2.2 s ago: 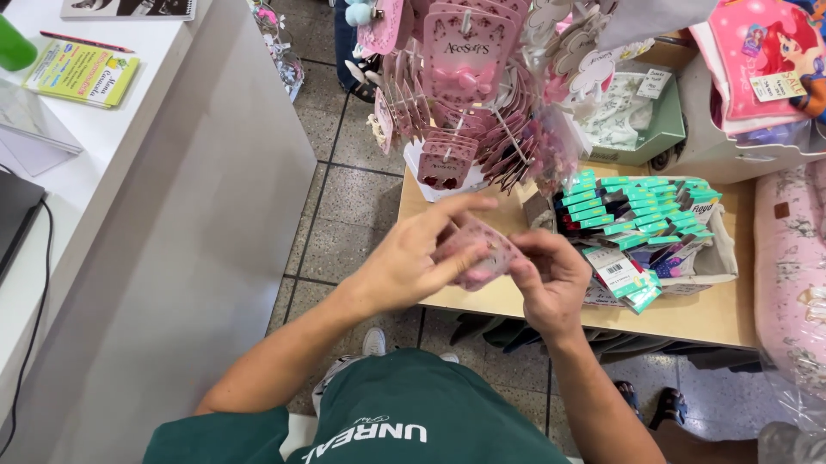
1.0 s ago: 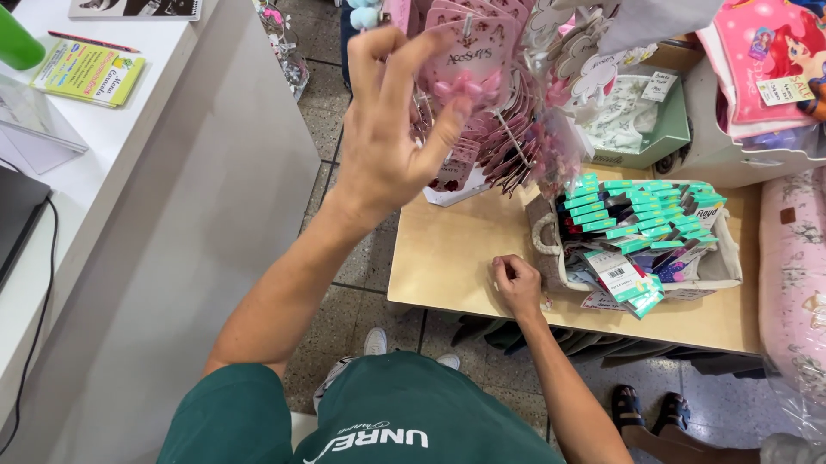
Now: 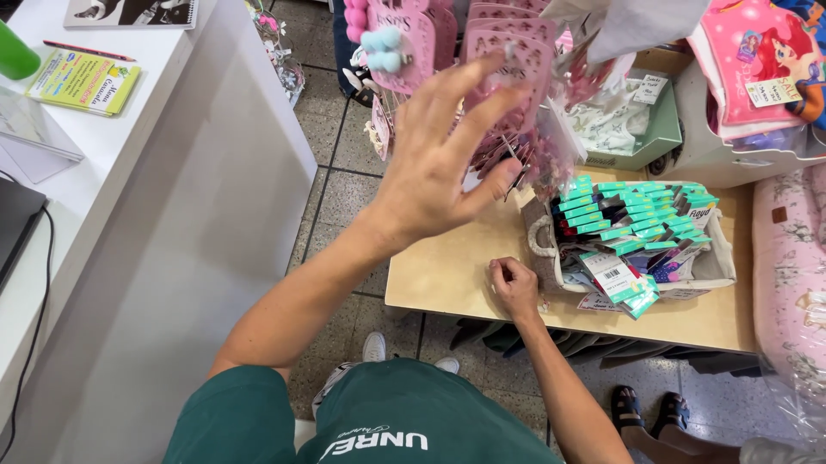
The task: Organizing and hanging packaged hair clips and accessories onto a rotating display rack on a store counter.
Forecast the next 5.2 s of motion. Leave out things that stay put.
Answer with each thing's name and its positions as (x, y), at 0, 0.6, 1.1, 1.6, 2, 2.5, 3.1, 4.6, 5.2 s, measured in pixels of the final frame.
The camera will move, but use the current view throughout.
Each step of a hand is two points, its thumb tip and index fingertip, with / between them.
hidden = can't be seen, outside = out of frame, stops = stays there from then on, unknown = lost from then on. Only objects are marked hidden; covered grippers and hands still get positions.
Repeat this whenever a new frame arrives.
rotating display rack of accessories: (471, 90) (474, 84) (479, 85) (481, 81) (481, 82) (486, 78) (490, 77) (504, 69) (504, 69)
pink card with light blue pompom clips: (398, 49) (398, 49) (398, 49) (398, 49) (398, 49) (398, 49) (398, 49) (398, 49) (549, 100)
pink card with pink pompom clips: (361, 18) (361, 18) (361, 18) (361, 18) (361, 18) (361, 18) (361, 18) (361, 18) (481, 92)
left hand: (520, 162)/(518, 86) (606, 195)/(634, 124) (636, 194)/(666, 115) (624, 199)/(652, 123) (619, 200)/(645, 120) (649, 193)/(680, 110) (701, 157)/(727, 63) (454, 154)/(433, 91) (486, 131)/(488, 109)
right hand: (494, 262)/(492, 269) (494, 261)/(494, 272) (495, 261)/(493, 269) (495, 261)/(499, 275) (495, 261)/(499, 276) (494, 261)/(492, 269) (494, 260)/(493, 269) (595, 143)/(576, 130) (556, 143)/(551, 148)

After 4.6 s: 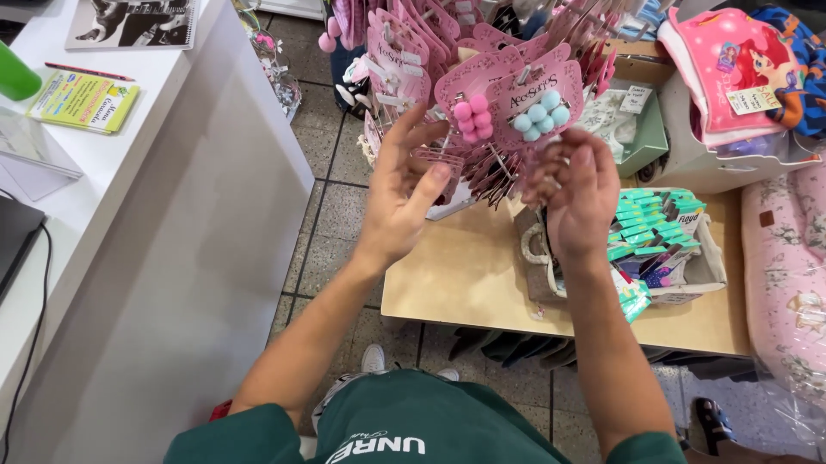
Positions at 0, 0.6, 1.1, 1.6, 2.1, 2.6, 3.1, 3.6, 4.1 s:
pink card with light blue pompom clips: (538, 103) (531, 113) (541, 102) (539, 106) (504, 115) (503, 105) (499, 97) (539, 198) (480, 265)
pink card with pink pompom clips: (472, 110) (468, 107) (478, 120) (466, 114) hidden hidden hidden hidden (474, 277)
left hand: (443, 166)/(422, 107) (474, 144)/(475, 122) (441, 130)/(454, 133) (438, 126)/(440, 128) (462, 137)/(467, 116) (476, 124)/(467, 97) (472, 107)/(471, 88) (502, 206)/(498, 136) (491, 84)/(499, 17)
right hand: (581, 154)/(563, 141) (543, 154)/(539, 159) (574, 129)/(554, 139) (569, 133)/(569, 149) (519, 155)/(519, 166) (544, 160)/(523, 153) (538, 124)/(537, 114) (555, 217)/(550, 199) (490, 278)/(496, 273)

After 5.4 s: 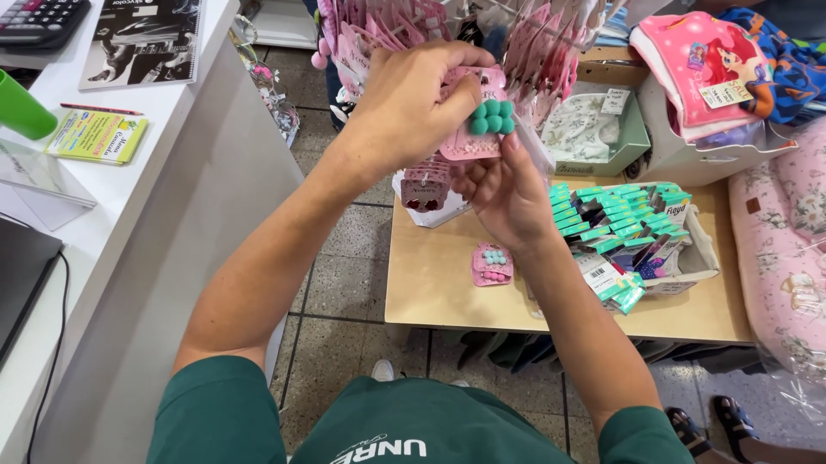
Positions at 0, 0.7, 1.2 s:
pink card with teal pompom clips: (480, 113) (498, 187) (449, 260)
left hand: (473, 76)/(491, 65) (485, 163)/(506, 127) (442, 251)/(442, 236)
right hand: (504, 136)/(477, 124) (516, 230)/(498, 180) (465, 302)/(478, 283)

